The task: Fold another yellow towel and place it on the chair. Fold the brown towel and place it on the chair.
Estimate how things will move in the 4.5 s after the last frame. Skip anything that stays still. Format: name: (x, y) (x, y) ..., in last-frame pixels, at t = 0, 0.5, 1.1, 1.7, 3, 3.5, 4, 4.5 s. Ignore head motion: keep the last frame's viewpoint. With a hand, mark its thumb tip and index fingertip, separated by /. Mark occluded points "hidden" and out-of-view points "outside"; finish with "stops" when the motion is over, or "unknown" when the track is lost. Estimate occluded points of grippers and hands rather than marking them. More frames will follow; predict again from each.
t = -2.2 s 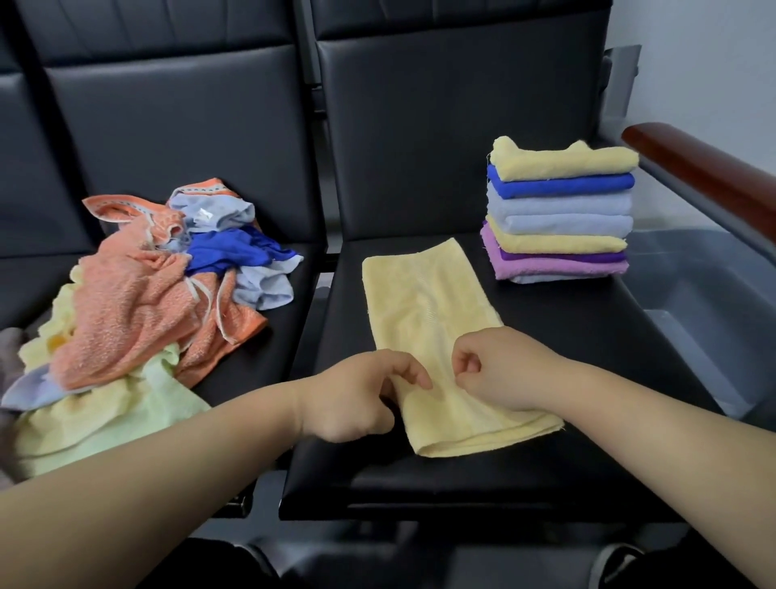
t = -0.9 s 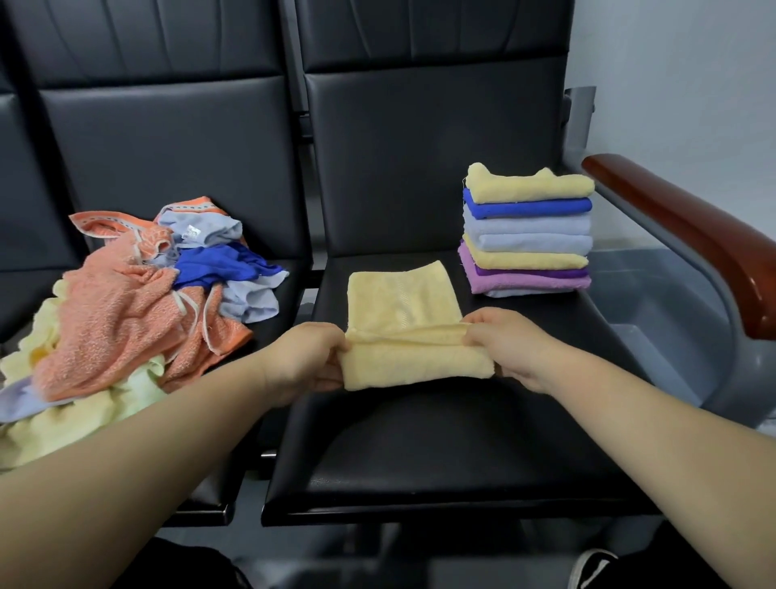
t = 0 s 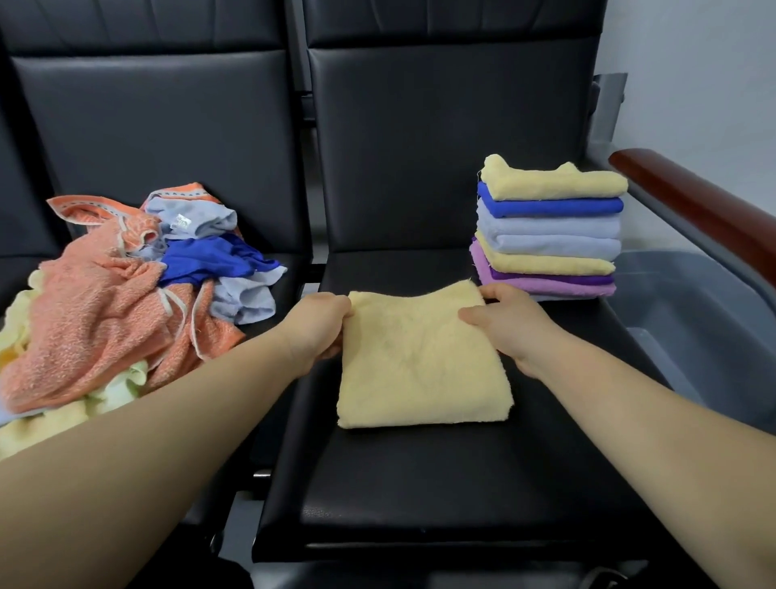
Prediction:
yellow towel: (421, 361) (418, 371) (452, 245) (485, 213) (552, 177) stops
brown towel: outside outside outside outside outside outside (82, 360) (443, 342)
left hand: (344, 313)/(343, 315) (359, 343)/(348, 352) (421, 167)/(426, 169) (483, 146)/(480, 157) (76, 402)/(58, 365) outside (54, 218)/(40, 213) (391, 258)/(377, 258)
right hand: (459, 310)/(465, 294) (454, 343)/(477, 356) (546, 162)/(555, 162) (566, 140)/(584, 138) (132, 394)/(145, 386) (34, 414)/(56, 377) (74, 328)/(86, 321) (397, 214)/(392, 232)

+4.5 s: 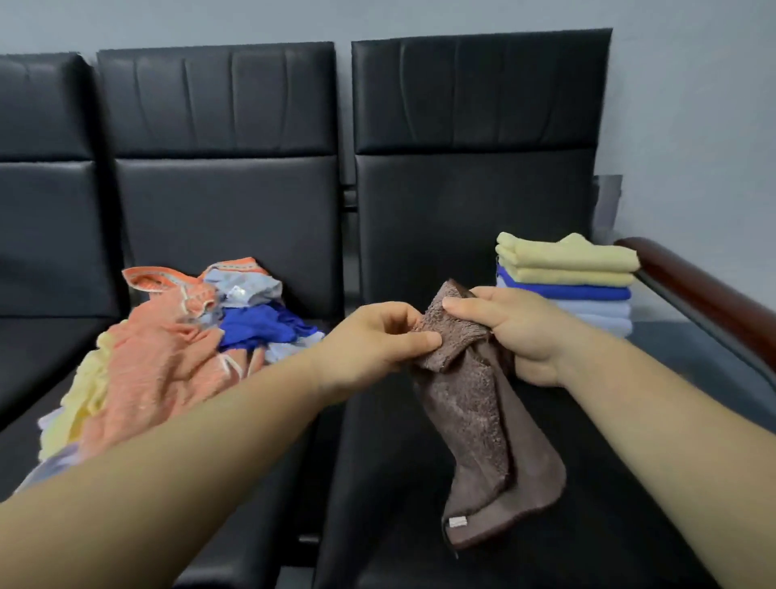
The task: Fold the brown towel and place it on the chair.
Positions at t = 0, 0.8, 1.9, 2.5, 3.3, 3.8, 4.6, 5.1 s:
brown towel: (483, 413) (499, 443) (464, 422) (453, 399) (440, 387) (446, 430) (452, 435) (455, 434)
left hand: (441, 341)/(428, 340) (462, 377)/(456, 400) (367, 360)/(375, 352) (359, 333)/(371, 350) (354, 420)/(361, 413) (345, 413)/(353, 419) (364, 398)/(376, 379) (363, 397)/(374, 384)
right hand: (444, 304)/(437, 316) (484, 375)/(469, 383) (509, 384)/(517, 402) (513, 341)/(509, 336) (515, 411)/(522, 416) (516, 418)/(515, 425) (527, 409)/(533, 417) (518, 402)/(533, 407)

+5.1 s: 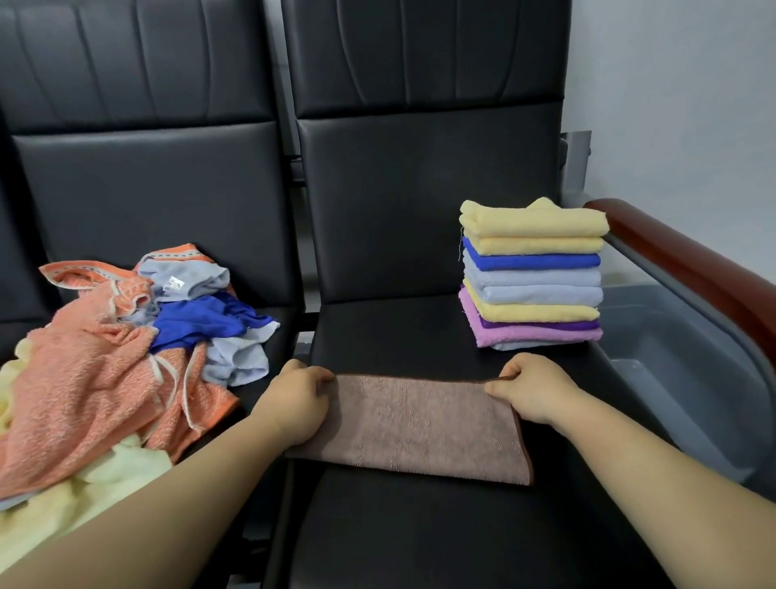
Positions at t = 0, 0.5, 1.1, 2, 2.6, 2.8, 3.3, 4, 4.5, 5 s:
brown towel: (415, 426) (416, 424) (433, 408) (432, 394) (414, 468) (406, 462) (404, 458) (405, 420) (513, 207) (501, 213)
left hand: (319, 391)/(332, 375) (404, 439)/(398, 431) (408, 444)/(400, 403) (399, 443)/(397, 443) (352, 429)/(343, 417) (339, 423)/(338, 412) (350, 431)/(355, 403) (357, 390)/(350, 405) (474, 172)/(467, 187) (475, 187)/(472, 202)
right hand: (485, 384)/(500, 388) (464, 410)/(465, 406) (456, 453)/(452, 451) (442, 478)/(447, 462) (451, 430)/(442, 435) (456, 445)/(440, 433) (445, 435)/(438, 428) (442, 412)/(442, 415) (563, 187)/(567, 197) (544, 188)/(556, 199)

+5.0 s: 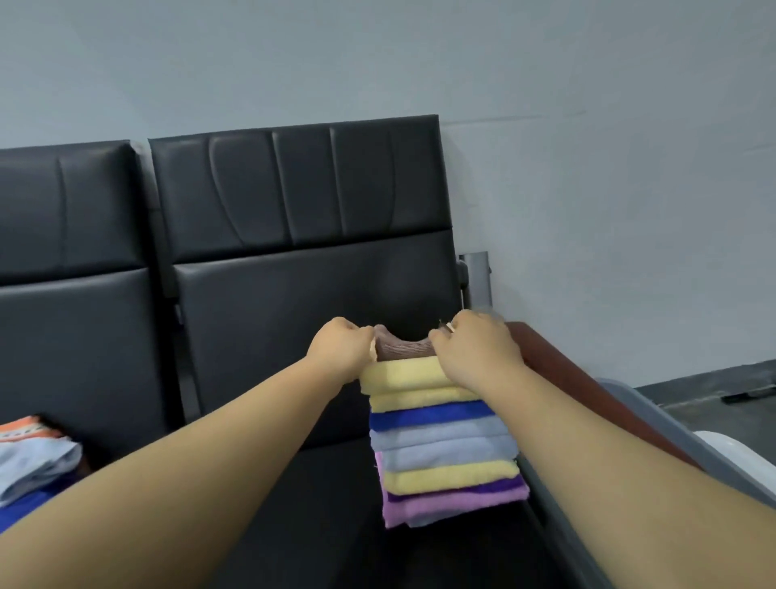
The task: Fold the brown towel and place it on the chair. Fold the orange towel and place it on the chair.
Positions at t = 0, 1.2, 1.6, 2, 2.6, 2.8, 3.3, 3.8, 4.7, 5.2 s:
brown towel: (404, 346) hidden (426, 338) stops
left hand: (365, 328)/(364, 345) outside outside outside outside/(203, 538) (249, 572)/(235, 550) outside outside outside outside
right hand: (436, 327)/(455, 333) outside outside (106, 312)/(105, 332) outside outside outside outside outside outside

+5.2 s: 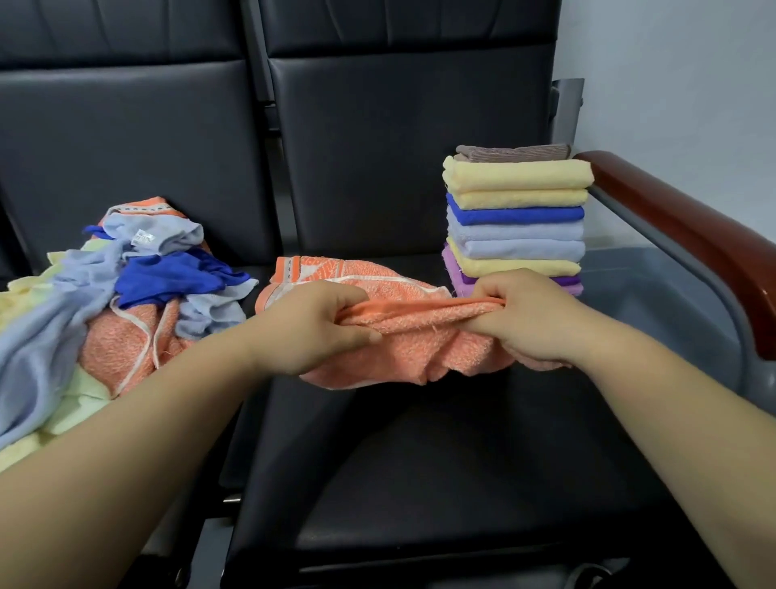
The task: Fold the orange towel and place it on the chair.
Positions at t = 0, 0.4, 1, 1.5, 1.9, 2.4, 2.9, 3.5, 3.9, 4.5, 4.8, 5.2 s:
orange towel: (406, 330) (392, 334) (382, 334) (386, 309) (388, 327) (373, 335) (375, 308) (376, 302) (372, 318) (359, 330) (360, 325) (361, 311)
left hand: (381, 334)/(341, 332) (380, 317)/(357, 317) (361, 309)/(368, 289) (358, 283)/(365, 277) (371, 361)/(360, 344) (351, 320)/(370, 292) (334, 299)/(346, 283) (344, 308)/(350, 291) (352, 351)/(363, 310) (347, 328)/(365, 292) (329, 335)/(323, 322) (345, 299)/(345, 260)
right hand: (453, 317)/(480, 325) (429, 366)/(432, 346) (408, 366)/(409, 335) (405, 336)/(397, 301) (428, 323)/(441, 319) (402, 371)/(403, 348) (403, 337)/(388, 305) (400, 311)/(392, 283) (417, 337)/(432, 335) (414, 373)/(430, 362) (408, 316)/(400, 301) (407, 339)/(412, 328)

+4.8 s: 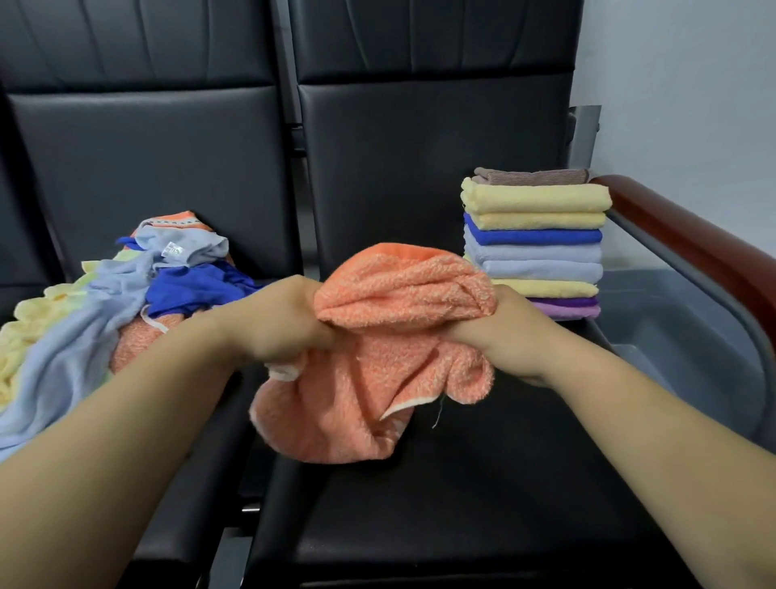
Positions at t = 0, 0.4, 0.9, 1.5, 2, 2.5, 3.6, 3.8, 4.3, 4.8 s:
orange towel: (382, 340) (383, 327) (380, 328) (386, 334) (387, 317) (385, 245) (379, 439) stops
left hand: (352, 350)/(346, 336) (370, 316)/(370, 277) (337, 308)/(333, 307) (312, 321)/(315, 320) (315, 317)/(324, 295) (296, 286)/(299, 265) (322, 374)/(306, 391) (314, 361)/(302, 376) (312, 349)/(309, 359) (316, 359)/(303, 354)
right hand: (429, 333)/(421, 318) (427, 355)/(431, 345) (416, 373)/(401, 328) (423, 340)/(408, 300) (444, 297)/(450, 289) (450, 269)/(454, 259) (449, 397)/(470, 396) (456, 370)/(472, 366) (474, 350)/(469, 362) (455, 368)/(470, 362)

